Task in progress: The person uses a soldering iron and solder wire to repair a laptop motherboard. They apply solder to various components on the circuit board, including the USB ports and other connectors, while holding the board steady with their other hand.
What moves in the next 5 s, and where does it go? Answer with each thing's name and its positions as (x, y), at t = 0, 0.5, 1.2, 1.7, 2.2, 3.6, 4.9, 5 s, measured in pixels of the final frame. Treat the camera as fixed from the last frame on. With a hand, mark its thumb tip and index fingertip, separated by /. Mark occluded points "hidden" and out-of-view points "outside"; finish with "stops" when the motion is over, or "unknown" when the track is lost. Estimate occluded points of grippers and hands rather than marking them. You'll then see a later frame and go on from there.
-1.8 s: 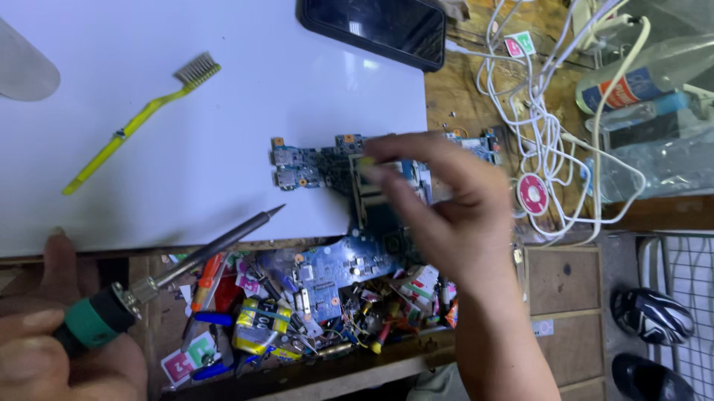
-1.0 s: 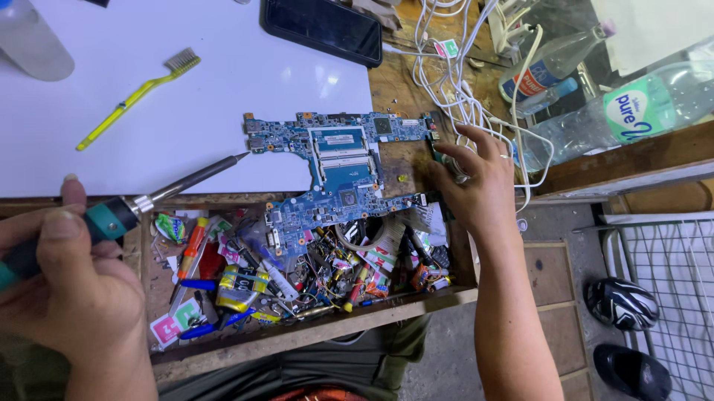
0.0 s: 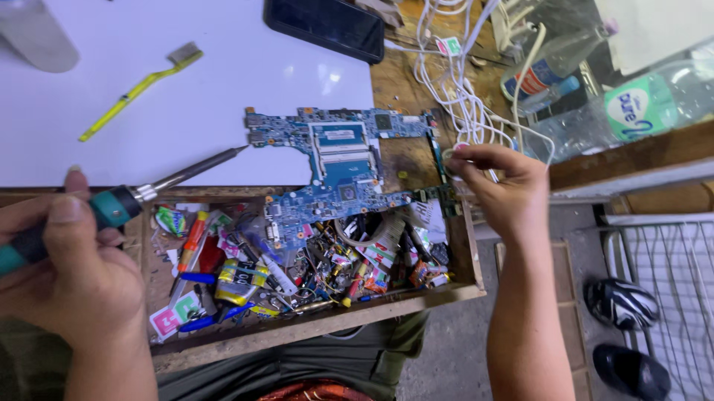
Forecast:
green-handled soldering iron: (125, 202) (116, 201) (120, 198) (114, 202) (97, 216) (109, 215) (103, 208) (100, 208)
thin strand of solder wire: hidden hidden hidden (497, 95) (274, 152) (251, 160) (239, 149) (238, 149)
left hand: (65, 206)/(73, 212) (58, 206)/(70, 208) (61, 211)/(74, 216) (59, 216)/(73, 223) (38, 218)/(48, 229) (56, 211)/(65, 220) (61, 206)/(56, 213) (60, 207)/(53, 215)
right hand: (455, 161)/(457, 151) (426, 157)/(429, 134) (421, 159)/(425, 148) (540, 75)/(533, 81) (301, 157)/(299, 147) (266, 166)/(262, 157) (262, 155)/(252, 142) (261, 155)/(251, 142)

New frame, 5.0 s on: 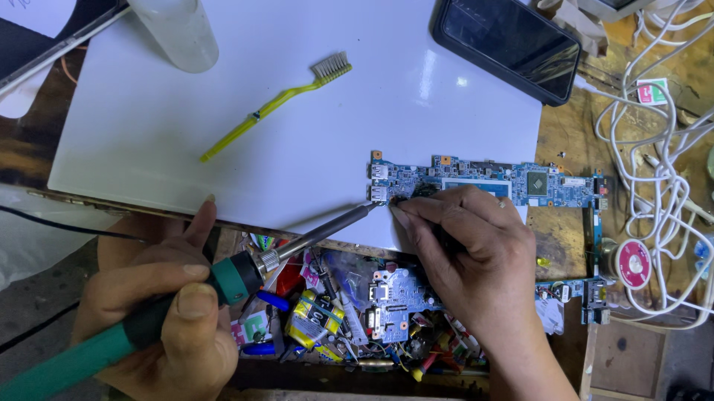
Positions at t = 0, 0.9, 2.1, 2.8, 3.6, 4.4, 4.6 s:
green-handled soldering iron: (236, 276) (244, 276) (247, 275) (248, 274) (242, 276) (255, 276) (251, 274)
left hand: (199, 283)/(186, 267) (210, 277)/(195, 267) (214, 277)/(195, 266) (216, 276)/(198, 264) (206, 282)/(192, 267) (221, 283)/(197, 260) (217, 280)/(195, 261)

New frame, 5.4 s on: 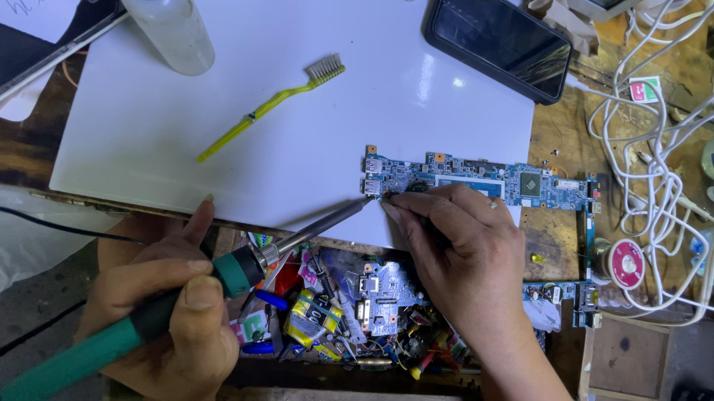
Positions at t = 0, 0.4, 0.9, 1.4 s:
green-handled soldering iron: (239, 268) (240, 268) (211, 276) (201, 260)
thin strand of solder wire: (383, 198) (382, 199) (413, 228) (413, 228)
left hand: (200, 277)/(191, 265) (201, 271)/(190, 260) (189, 253)/(199, 243) (170, 272)/(186, 255)
right hand: (401, 212)/(402, 197) (402, 213)/(403, 199) (548, 269)/(611, 222) (598, 300)/(628, 254)

